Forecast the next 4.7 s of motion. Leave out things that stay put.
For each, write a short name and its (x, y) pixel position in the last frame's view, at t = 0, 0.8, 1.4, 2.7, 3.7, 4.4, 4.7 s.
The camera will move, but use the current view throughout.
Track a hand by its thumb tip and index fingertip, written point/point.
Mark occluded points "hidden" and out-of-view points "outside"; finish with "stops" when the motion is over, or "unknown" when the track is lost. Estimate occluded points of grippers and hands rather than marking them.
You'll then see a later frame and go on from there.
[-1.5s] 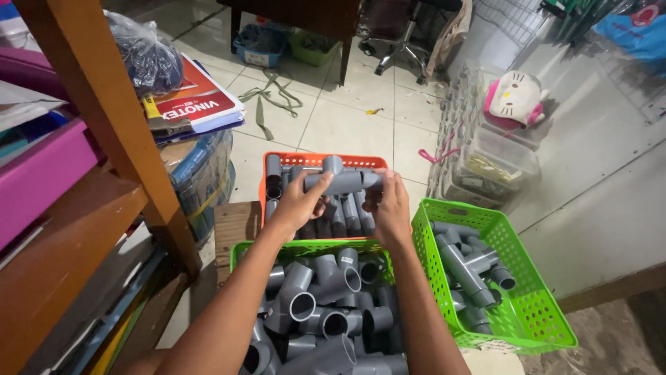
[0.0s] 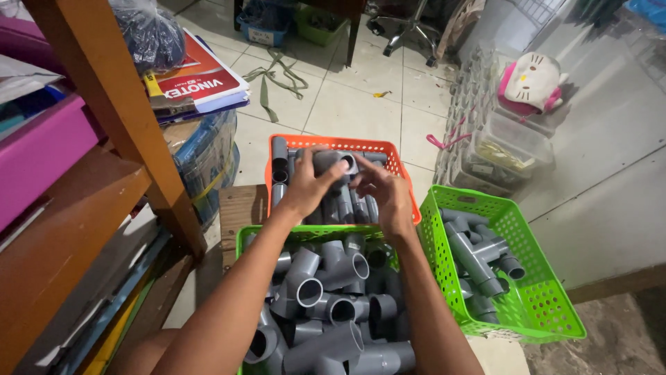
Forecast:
gray PVC tee fitting: (329, 164) (322, 157) (319, 154) (323, 173) (310, 171) (305, 163) (300, 161)
short gray PVC pipe: hidden (305, 135) (303, 133) (309, 141) (289, 140) (278, 139) (272, 138)
short gray PVC pipe: hidden (349, 187) (354, 164) (359, 164) (340, 152) (328, 141) (319, 136)
left hand: (347, 164)/(325, 148) (290, 130)/(324, 145) (288, 130)/(322, 147) (305, 131)/(321, 148) (282, 124)/(311, 144) (265, 128)/(296, 142) (257, 129)/(287, 139)
right hand: (385, 172)/(359, 152) (333, 192)/(347, 186) (372, 168)/(365, 155) (381, 162)/(374, 151) (341, 180)/(346, 161) (352, 172)/(360, 160) (345, 179)/(352, 172)

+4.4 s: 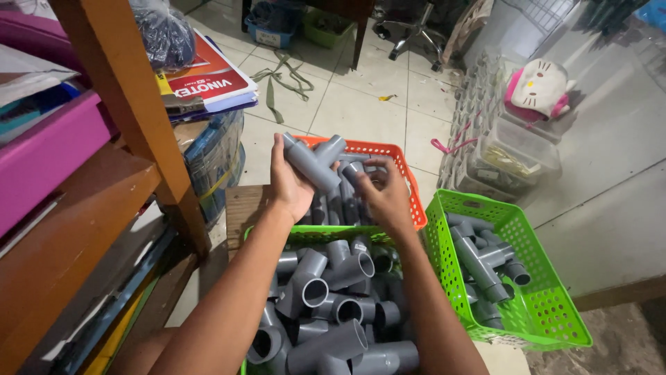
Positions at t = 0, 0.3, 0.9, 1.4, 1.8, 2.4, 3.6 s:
gray PVC tee fitting: (313, 166) (308, 163) (320, 167) (313, 166) (316, 169) (340, 174) (377, 174)
short gray PVC pipe: (287, 141) (281, 140) (296, 142) (286, 146) (287, 147) (326, 161) (370, 150)
short gray PVC pipe: (355, 174) (344, 181) (354, 193) (340, 187) (346, 191) hidden hidden
left hand: (275, 130)/(305, 144) (267, 131)/(296, 141) (284, 131)/(309, 143) (277, 134)/(303, 147) (282, 140)/(299, 144) (323, 149)/(332, 145) (334, 153)/(341, 163)
right hand: (359, 175)/(368, 163) (352, 182)/(359, 175) (338, 197)/(353, 182) (347, 193)/(358, 158) (351, 192)/(355, 152) (334, 193)/(341, 148) (363, 166)/(371, 152)

